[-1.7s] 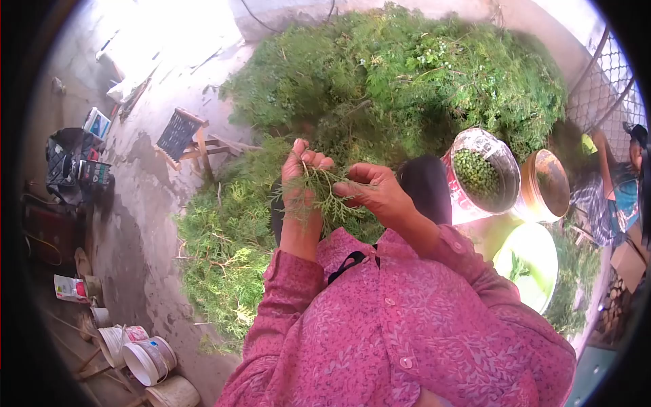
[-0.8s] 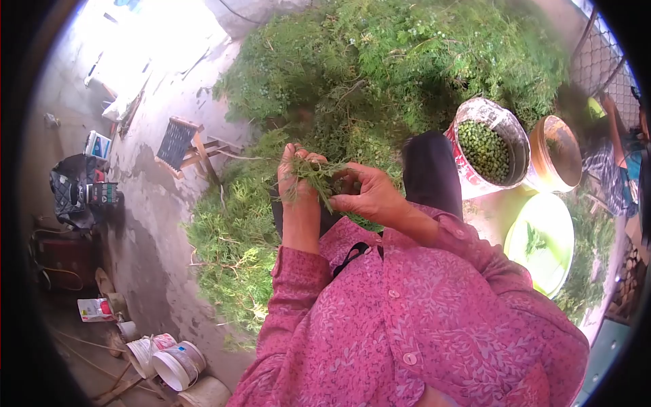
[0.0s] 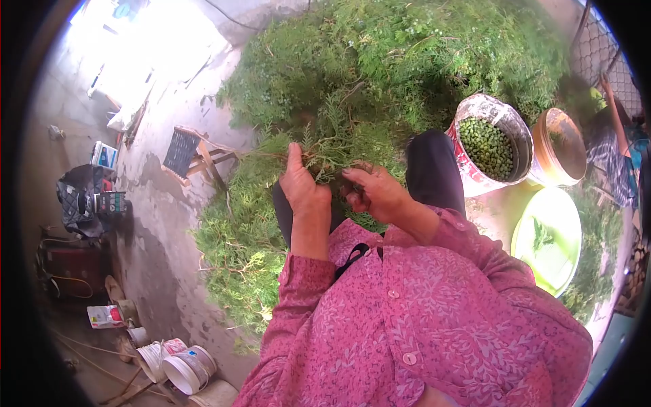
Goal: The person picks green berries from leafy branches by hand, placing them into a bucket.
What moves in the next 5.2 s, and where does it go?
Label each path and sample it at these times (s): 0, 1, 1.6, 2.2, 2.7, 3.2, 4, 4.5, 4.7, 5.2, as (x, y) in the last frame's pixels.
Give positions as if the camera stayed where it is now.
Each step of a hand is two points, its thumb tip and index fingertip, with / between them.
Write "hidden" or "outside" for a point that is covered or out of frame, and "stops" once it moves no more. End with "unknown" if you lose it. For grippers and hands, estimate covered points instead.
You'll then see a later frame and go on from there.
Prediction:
leafy green cypress sprig: (320, 158) (203, 185) hidden hidden hidden hidden hidden hidden hidden hidden
small thin cypress twig: hidden hidden hidden (363, 151) (372, 155) (358, 122) (352, 95) (356, 105) (363, 113) hidden
left hand: (290, 144)/(299, 139) (185, 168)/(189, 170) (244, 200)/(226, 192) (320, 124)/(310, 119) (304, 112)/(295, 109) (330, 109)/(324, 115) (347, 98)/(353, 97) (354, 107)/(358, 110) (355, 113)/(360, 117) (359, 172)/(359, 166)
right hand: (346, 168)/(342, 174) (415, 132)/(408, 133) (443, 99)/(448, 97) (365, 159)/(372, 157) (381, 157)/(384, 161) (378, 111)/(371, 116) (363, 93)/(367, 89) (357, 104)/(359, 94) (364, 107)/(369, 101) (455, 107)/(466, 101)

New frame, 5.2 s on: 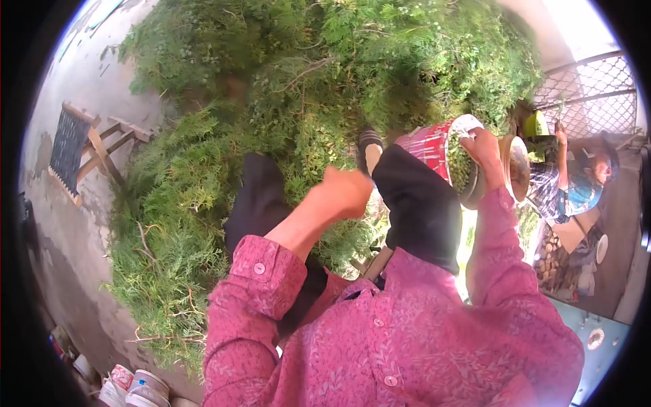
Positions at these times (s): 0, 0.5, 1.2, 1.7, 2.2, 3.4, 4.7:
large forked cypress branch with green berries: (305, 90) (305, 90) (314, 77) (332, 60) (300, 60) (275, 66) (307, 57)
left hand: (354, 213)/(349, 199) (340, 145)/(331, 135) (319, 130)/(305, 121) (336, 106)/(322, 102) (302, 61)/(303, 60) (279, 59)/(281, 59) (308, 57)/(303, 58)
right hand: (462, 138)/(471, 132) (303, 99)/(312, 94) (318, 85)/(321, 92) (347, 59)/(341, 65) (337, 88)/(334, 82) (316, 93)/(316, 85) (343, 61)/(330, 64)

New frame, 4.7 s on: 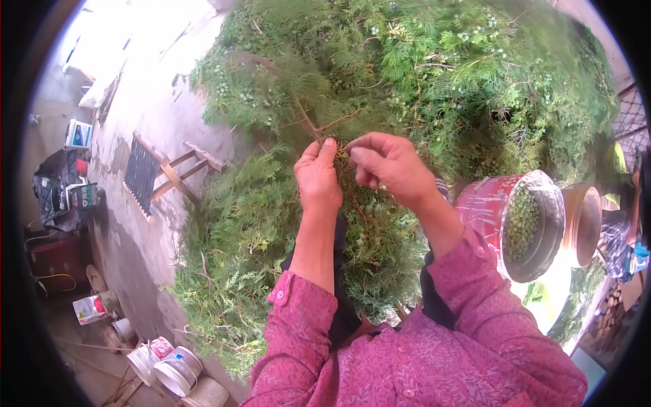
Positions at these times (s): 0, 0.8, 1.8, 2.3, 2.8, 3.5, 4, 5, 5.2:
large forked cypress branch with green berries: (328, 140) (344, 145) (349, 150) (343, 157) (339, 158) (333, 159) (320, 162) (341, 156) (346, 156)
left hand: (331, 138)/(329, 136) (368, 151)/(363, 136) (357, 142)/(361, 139) (357, 150)/(358, 143) (344, 147)/(345, 146) (322, 133)/(334, 149) (309, 133)/(324, 147) (342, 138)/(348, 152) (351, 134)/(359, 147)
right hand: (357, 150)/(348, 151) (374, 142)/(361, 117) (382, 149)/(369, 108) (378, 152)/(361, 113) (373, 170)/(370, 154) (400, 168)/(404, 186) (410, 137)/(393, 137) (357, 178)/(360, 168) (361, 163)/(366, 168)

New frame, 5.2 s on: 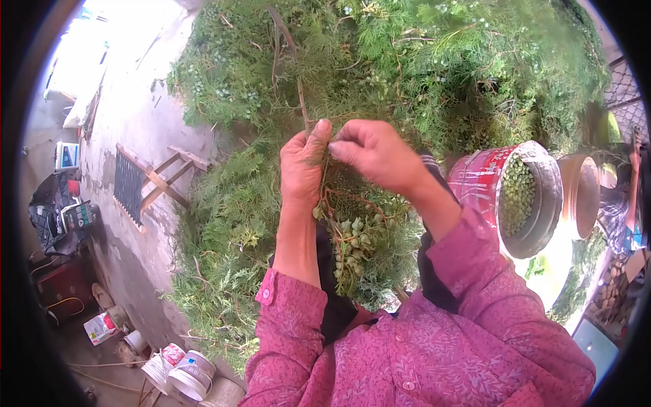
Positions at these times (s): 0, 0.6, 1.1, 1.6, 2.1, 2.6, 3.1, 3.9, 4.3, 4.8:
large forked cypress branch with green berries: (317, 142) (281, 157) (277, 148) (260, 159) (268, 153) (271, 159) (269, 166) (287, 171) (270, 212) outside
left hand: (320, 118)/(331, 131) (262, 130)/(278, 137) (259, 129)/(265, 132) (227, 148)/(237, 145) (225, 147)/(239, 143) (231, 141)/(245, 139) (234, 139)/(249, 140) (255, 144)/(262, 143) (217, 192)/(233, 187) outside
right hand: (333, 148)/(341, 153) (316, 197)/(315, 177) (320, 170)/(327, 151) (331, 179)/(318, 179) (345, 142)/(342, 137) (322, 189)/(322, 158) (312, 217)/(307, 187) (332, 232)/(339, 220) (588, 240)/(587, 228) (540, 264)/(533, 261)

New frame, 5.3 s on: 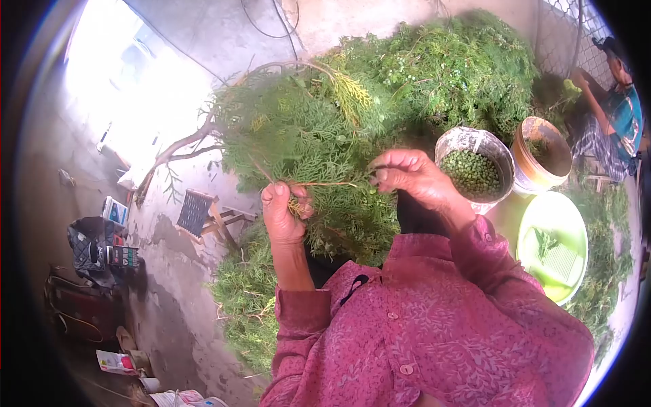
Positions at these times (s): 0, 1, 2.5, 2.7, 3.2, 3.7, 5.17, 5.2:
large forked cypress branch with green berries: (285, 163) (263, 171) (263, 178) (266, 176) (267, 178) stops
left hand: (278, 185)/(287, 192) (254, 183)/(257, 188) (258, 206)/(255, 207) (265, 209)/(261, 209) (262, 212)/(259, 213) (272, 205)/(268, 205) (274, 207)/(273, 210) (274, 207)/(273, 210)
right hand: (380, 174)/(372, 169) (321, 228)/(323, 218) (326, 191)/(313, 179) (325, 203)/(308, 183) (324, 195)/(317, 189) (329, 203)/(323, 189) (341, 202)/(326, 192) (340, 200)/(327, 191)

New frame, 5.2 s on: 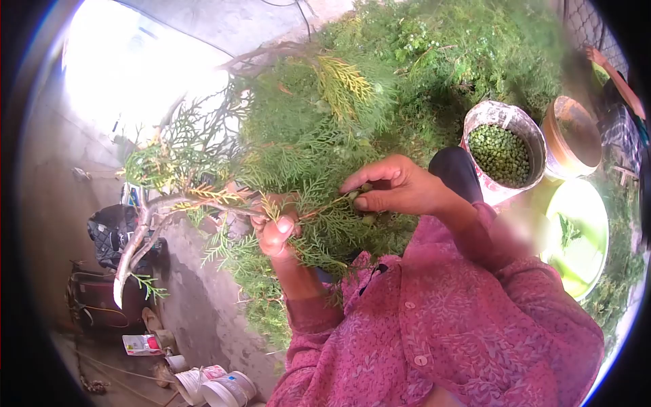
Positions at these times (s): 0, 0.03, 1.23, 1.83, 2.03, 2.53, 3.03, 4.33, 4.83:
large forked cypress branch with green berries: (277, 183) (276, 184) (292, 173) (296, 169) (302, 160) (286, 156) (294, 149) (317, 187) (308, 194)
left hand: (281, 218)/(281, 218) (281, 218)/(282, 217) (313, 207)/(307, 204) (318, 204)/(311, 205) (333, 195)/(312, 191) (317, 191)/(308, 183) (324, 200)/(309, 188) (315, 198)/(305, 192) (300, 184)/(315, 182)
right hand: (360, 206)/(343, 193) (359, 204)/(344, 191) (400, 175)/(384, 186) (374, 175)/(380, 184) (415, 144)/(414, 152) (488, 129)/(490, 125) (365, 86)/(368, 31) (325, 162)/(332, 166) (320, 182)/(320, 176)

